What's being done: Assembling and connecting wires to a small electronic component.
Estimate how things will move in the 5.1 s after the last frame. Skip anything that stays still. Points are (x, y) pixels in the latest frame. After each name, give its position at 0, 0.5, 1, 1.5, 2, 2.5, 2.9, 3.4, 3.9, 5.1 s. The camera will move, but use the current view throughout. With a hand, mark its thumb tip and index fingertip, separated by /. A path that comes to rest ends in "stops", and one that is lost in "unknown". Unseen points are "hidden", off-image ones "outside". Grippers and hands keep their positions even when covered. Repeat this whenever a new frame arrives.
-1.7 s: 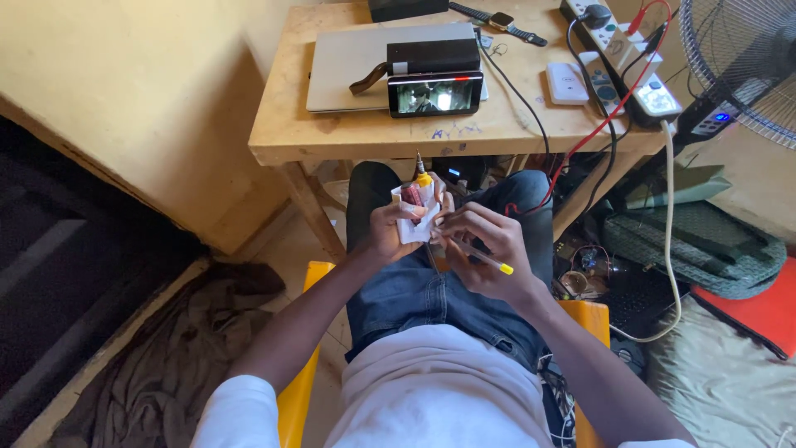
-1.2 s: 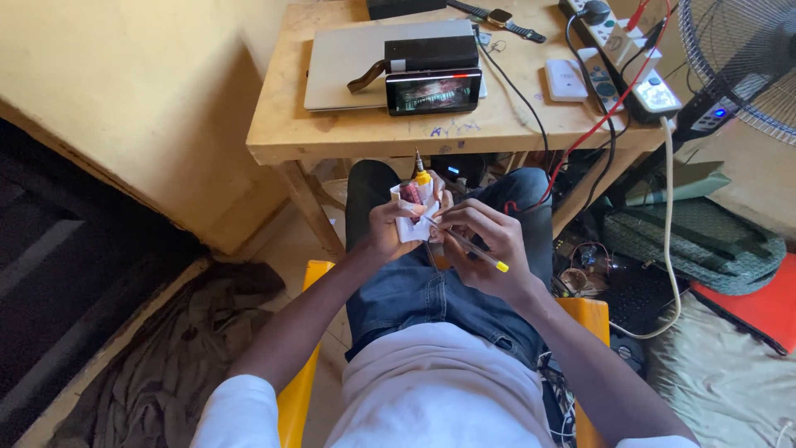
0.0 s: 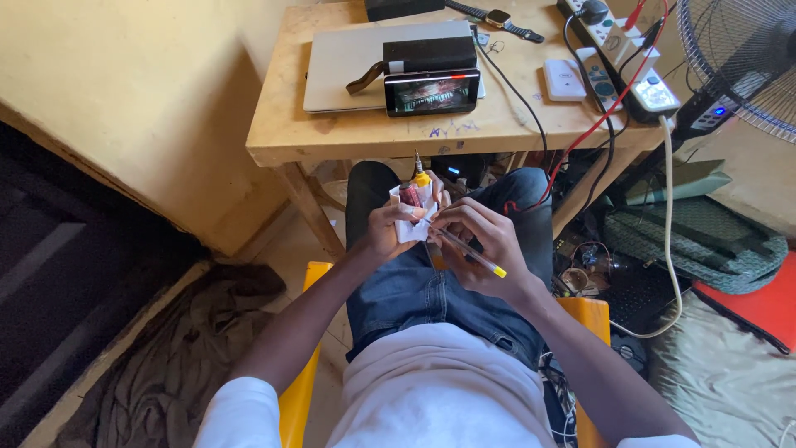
bundle of white paper, red screwdriver and yellow-tipped tool: (413, 205) (415, 205) (336, 102) (211, 33) (216, 31) (224, 36) (298, 34) (404, 220) (412, 215) (416, 216)
clear pen with yellow end cap: (466, 248) (467, 248) (453, 261) (372, 350) (377, 346) (371, 351) (415, 287) (462, 241) (475, 221) (478, 241)
left hand: (429, 208)/(443, 182) (426, 211)/(436, 189) (345, 108)/(334, 75) (187, 21)/outside (204, 20)/outside (219, 30)/(218, 1) (306, 33)/(316, 9) (412, 222)/(419, 205) (429, 223)/(434, 207) (436, 225)/(438, 203)
right hand: (435, 237)/(431, 229) (436, 236)/(432, 228) (428, 261)/(409, 263) (355, 364)/(351, 349) (359, 385)/(352, 348) (367, 390)/(354, 351) (396, 293)/(391, 299) (446, 228)/(432, 197) (445, 226)/(435, 221) (440, 231)/(433, 228)

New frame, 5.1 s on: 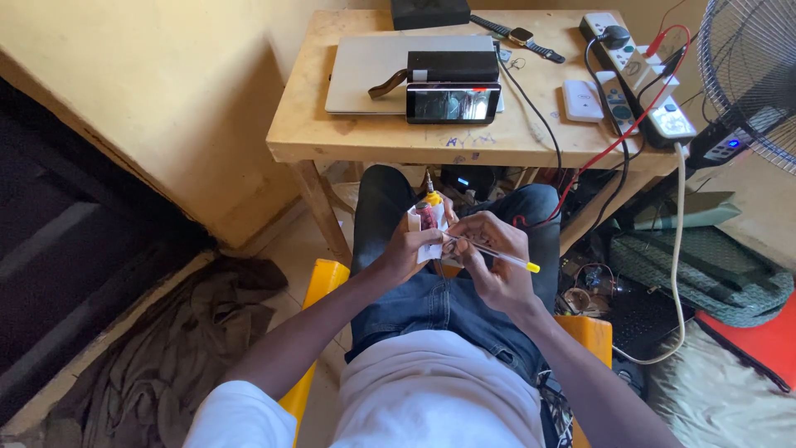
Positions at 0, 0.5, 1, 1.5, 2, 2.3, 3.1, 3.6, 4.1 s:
left hand: (448, 232)/(452, 211) (449, 235)/(452, 211) (449, 237)/(452, 212) (450, 236)/(453, 213) (450, 237)/(454, 212) (449, 235)/(452, 211) (440, 238)/(454, 210) (429, 248)/(453, 210) (434, 245)/(458, 214)

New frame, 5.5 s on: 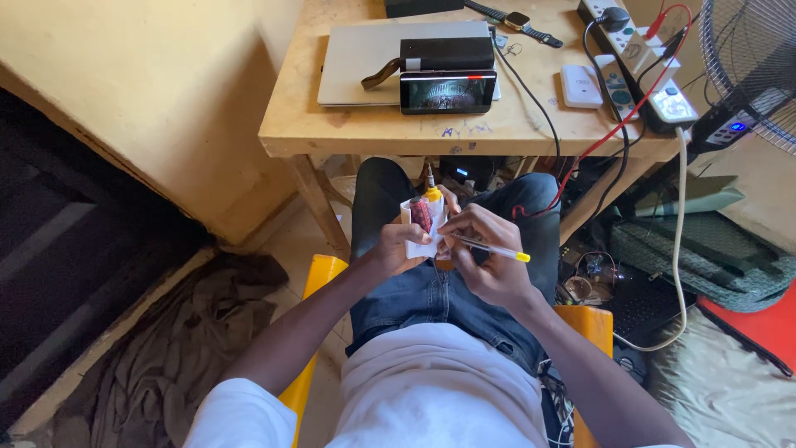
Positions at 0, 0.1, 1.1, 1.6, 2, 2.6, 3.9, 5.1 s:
left hand: (428, 243)/(455, 206) (428, 243)/(455, 207) (431, 239)/(454, 206) (432, 238)/(454, 201) (430, 240)/(457, 207) (436, 229)/(455, 201) (438, 228)/(452, 197) (429, 225)/(452, 202)

